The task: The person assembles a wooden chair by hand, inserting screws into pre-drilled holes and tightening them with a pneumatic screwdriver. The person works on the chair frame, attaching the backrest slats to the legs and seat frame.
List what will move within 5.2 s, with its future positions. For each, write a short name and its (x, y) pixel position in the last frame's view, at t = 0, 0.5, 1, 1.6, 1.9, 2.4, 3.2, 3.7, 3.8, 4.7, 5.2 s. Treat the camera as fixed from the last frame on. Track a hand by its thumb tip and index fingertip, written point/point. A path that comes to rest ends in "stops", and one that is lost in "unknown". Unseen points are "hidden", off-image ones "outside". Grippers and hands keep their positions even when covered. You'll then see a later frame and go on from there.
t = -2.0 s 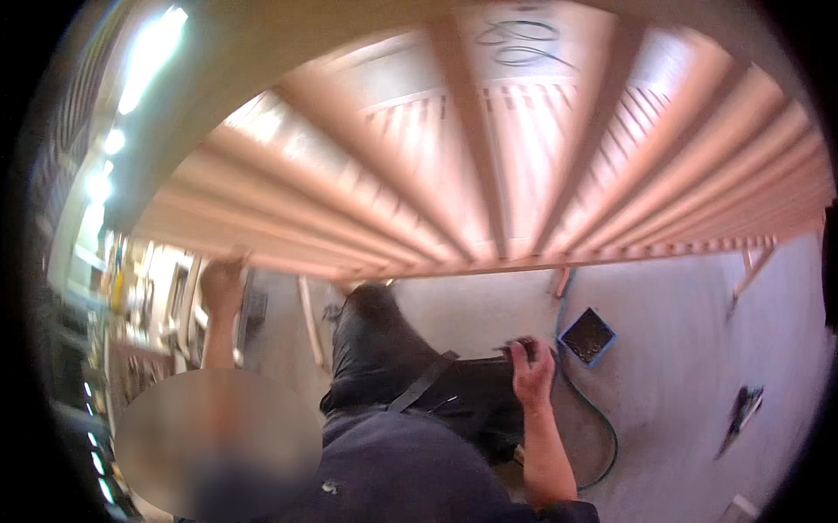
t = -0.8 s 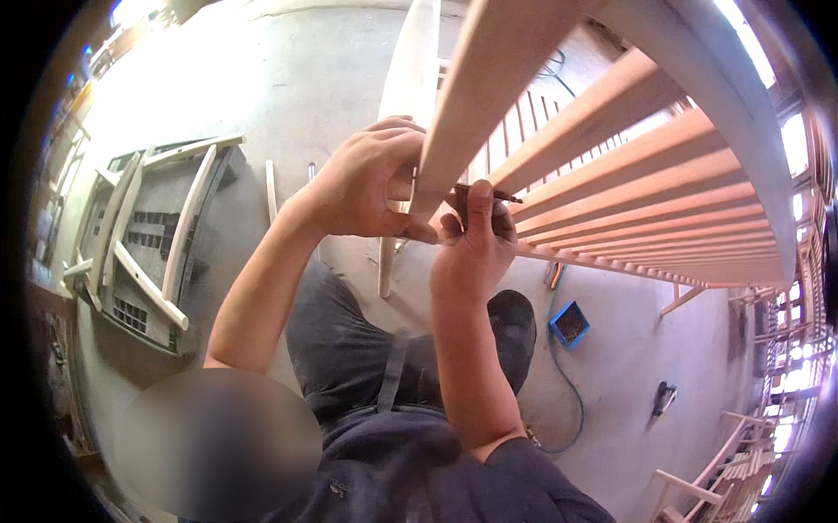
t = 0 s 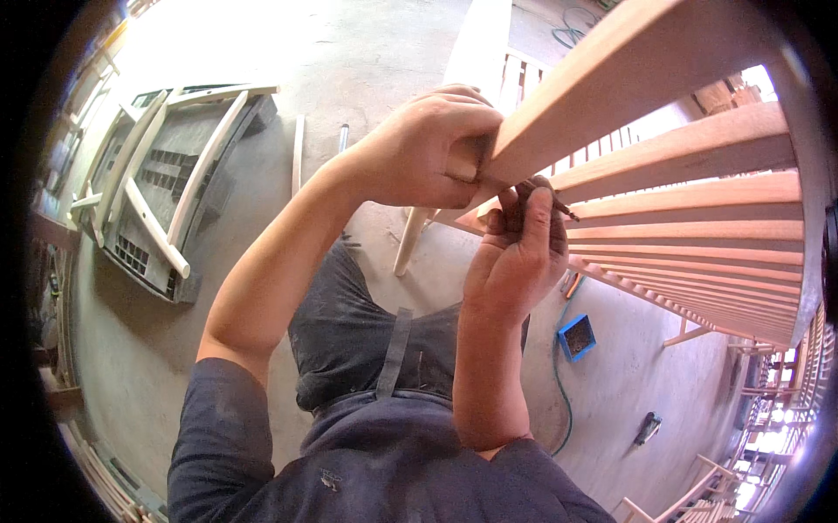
thin metal drill bit: (560, 207) (555, 213) (557, 213) (564, 211) (559, 211) (560, 208) (564, 218) (535, 189) (540, 196) (554, 206) (553, 205)
pale wooden armrest: (479, 59) (476, 64) (474, 68) (472, 75) (473, 73) (479, 79) (467, 98) stops
left hand: (474, 184)/(509, 146) (475, 183)/(499, 145) (478, 189)/(499, 150) (485, 195)/(493, 157) (478, 199)/(493, 156) (488, 210)/(498, 147) (504, 214)/(515, 213) (518, 186)/(526, 183) (519, 186)/(524, 185) (532, 189)/(537, 186) (530, 189)/(538, 186)
right hand: (552, 193)/(539, 182) (557, 192)/(535, 187) (552, 197)/(536, 193) (551, 194)/(536, 187) (545, 197)/(533, 178) (538, 190)/(525, 182) (538, 191)/(526, 209) (556, 191)/(528, 192) (572, 201)/(541, 206) (579, 212)/(559, 220) (578, 209)/(558, 213)

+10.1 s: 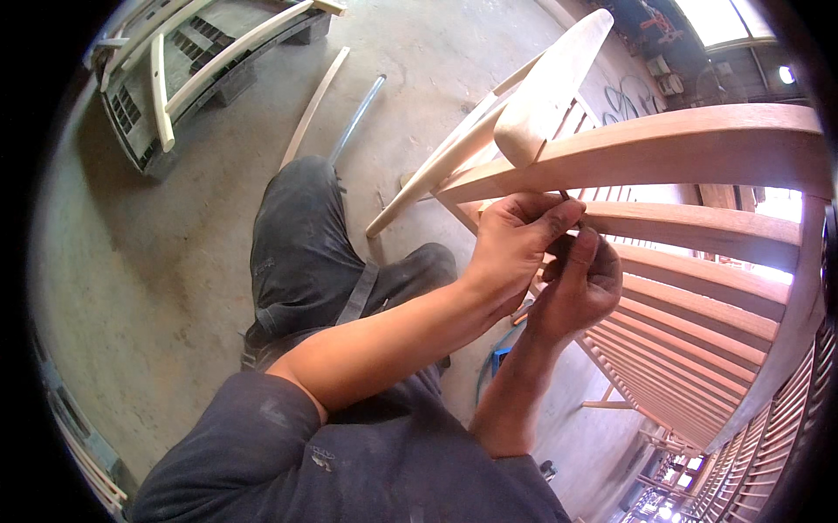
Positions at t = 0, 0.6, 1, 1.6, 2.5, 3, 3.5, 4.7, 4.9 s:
thin metal drill bit: (575, 213) (571, 204) (579, 220) hidden hidden hidden hidden (518, 163) (519, 161)
pale wooden armrest: (553, 86) (553, 86) (553, 86) (577, 54) (598, 66) (604, 69) (599, 68) (572, 78) (579, 72)
left hand: (574, 206)/(579, 207) (580, 204)/(584, 207) (574, 205)/(586, 205) (608, 113)/(553, 136) (590, 153)/(554, 144) (593, 147)/(551, 143) (585, 143)/(552, 143) (576, 126)/(546, 140) (579, 126)/(544, 142)

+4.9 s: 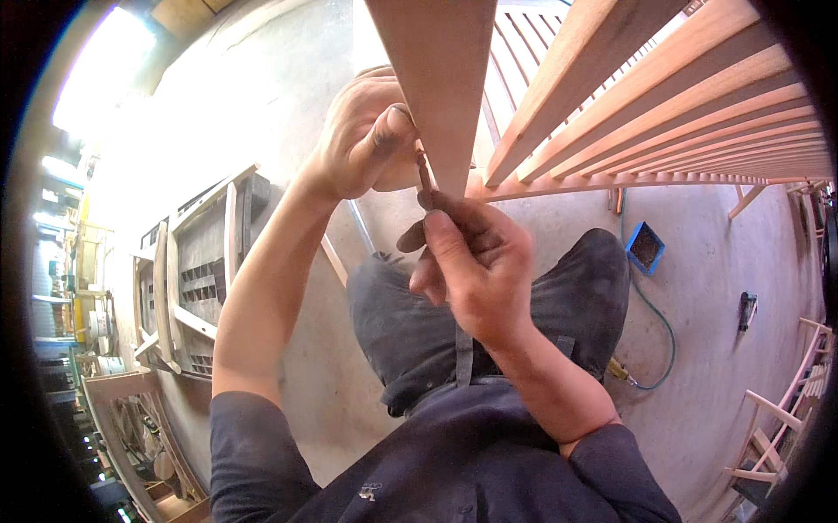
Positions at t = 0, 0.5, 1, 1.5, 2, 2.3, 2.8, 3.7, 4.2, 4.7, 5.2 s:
thin metal drill bit: (424, 177) (429, 179) (430, 175) (433, 175) (434, 173) (433, 171) (431, 173) (426, 171) (431, 171) (488, 199) (502, 231)
pale wooden armrest: (371, 55) (374, 56) (380, 57) (381, 56) (370, 50) (370, 50) (361, 52) (350, 52) (363, 47) (396, 72) hidden
left hand: (400, 121)/(429, 129) (407, 118)/(434, 124) (408, 125)/(438, 122) (415, 121)/(431, 127) (418, 119)/(430, 123) (413, 121)/(432, 123) (415, 123)/(424, 127) (416, 118)/(427, 128) (420, 117)/(430, 122) (368, 162)/(395, 91) (281, 178)/(244, 133)
right hand: (441, 216)/(420, 202) (448, 214)/(430, 198) (439, 215)/(419, 199) (445, 212)/(420, 204) (456, 203)/(430, 208) (460, 196)/(425, 204) (457, 199)/(422, 211) (454, 190)/(427, 196) (452, 203)/(417, 194) (510, 227)/(487, 213) (520, 253)/(507, 249)

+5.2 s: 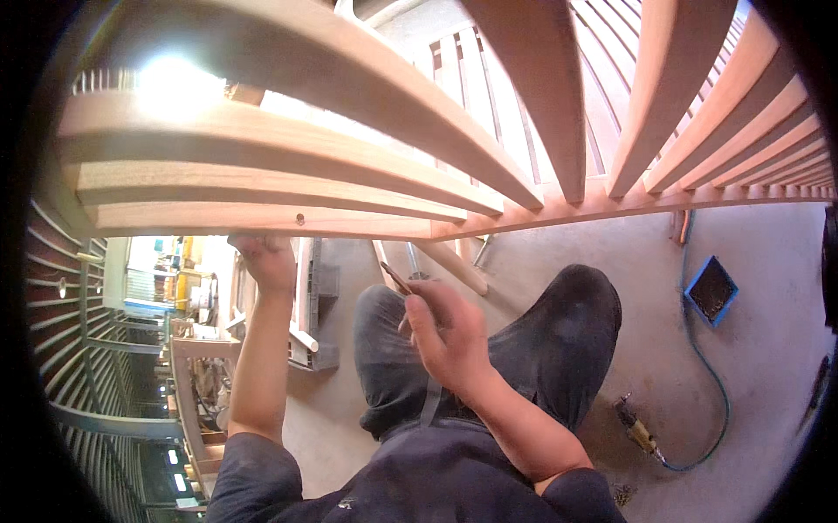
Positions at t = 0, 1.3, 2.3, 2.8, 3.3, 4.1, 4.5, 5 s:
thin metal drill bit: (397, 278) (447, 295) (431, 313) (436, 310) (450, 310) hidden hidden hidden
left hand: (247, 237)/(241, 201) (149, 232)/(187, 170) (161, 247)/(195, 206) (170, 230)/(232, 165) (315, 225)/(291, 180) (283, 220)/(267, 191) (273, 222)/(261, 196) (330, 233)/(304, 174)
right hand: (412, 302)/(409, 295) (456, 308)/(451, 314) (446, 325)/(446, 326) (448, 324)/(449, 326) (459, 317)/(468, 322) (596, 353)/(600, 356) (680, 317)/(683, 315) (712, 292)/(712, 289)

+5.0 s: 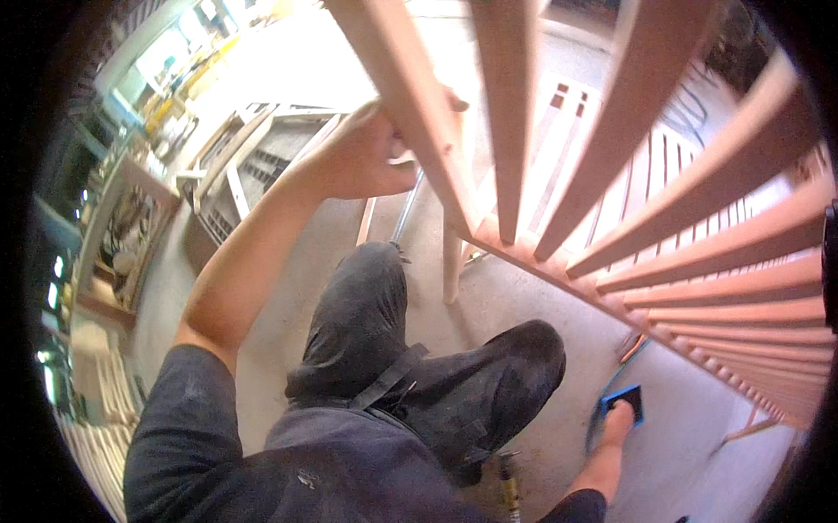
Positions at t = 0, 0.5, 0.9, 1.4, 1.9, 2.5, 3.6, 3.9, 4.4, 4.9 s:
pale wooden armrest: (443, 72) (416, 60) (422, 61) (428, 59) (410, 114) (409, 133) (396, 142) (392, 144) hidden hidden
small dark screw: hidden hidden (563, 357) (485, 256) (350, 106) hidden hidden hidden hidden hidden
left hand: (418, 168)/(445, 103) (448, 187)/(442, 94) (449, 181)/(454, 106) (449, 173)/(433, 112) (451, 162)/(395, 84) (452, 170)/(399, 87) (395, 113)/(390, 93) (380, 122)/(391, 110) (363, 114)/(373, 103) (364, 103)/(361, 96)
right hand: (619, 408)/(620, 406) (628, 407)/(637, 402) (550, 374)/(559, 362) (383, 191)/(352, 146) (353, 104)/(358, 92) (375, 128)/(381, 121) (355, 153)/(340, 154) (521, 244)/(495, 222) (436, 216)/(458, 186) (436, 199)/(461, 177)

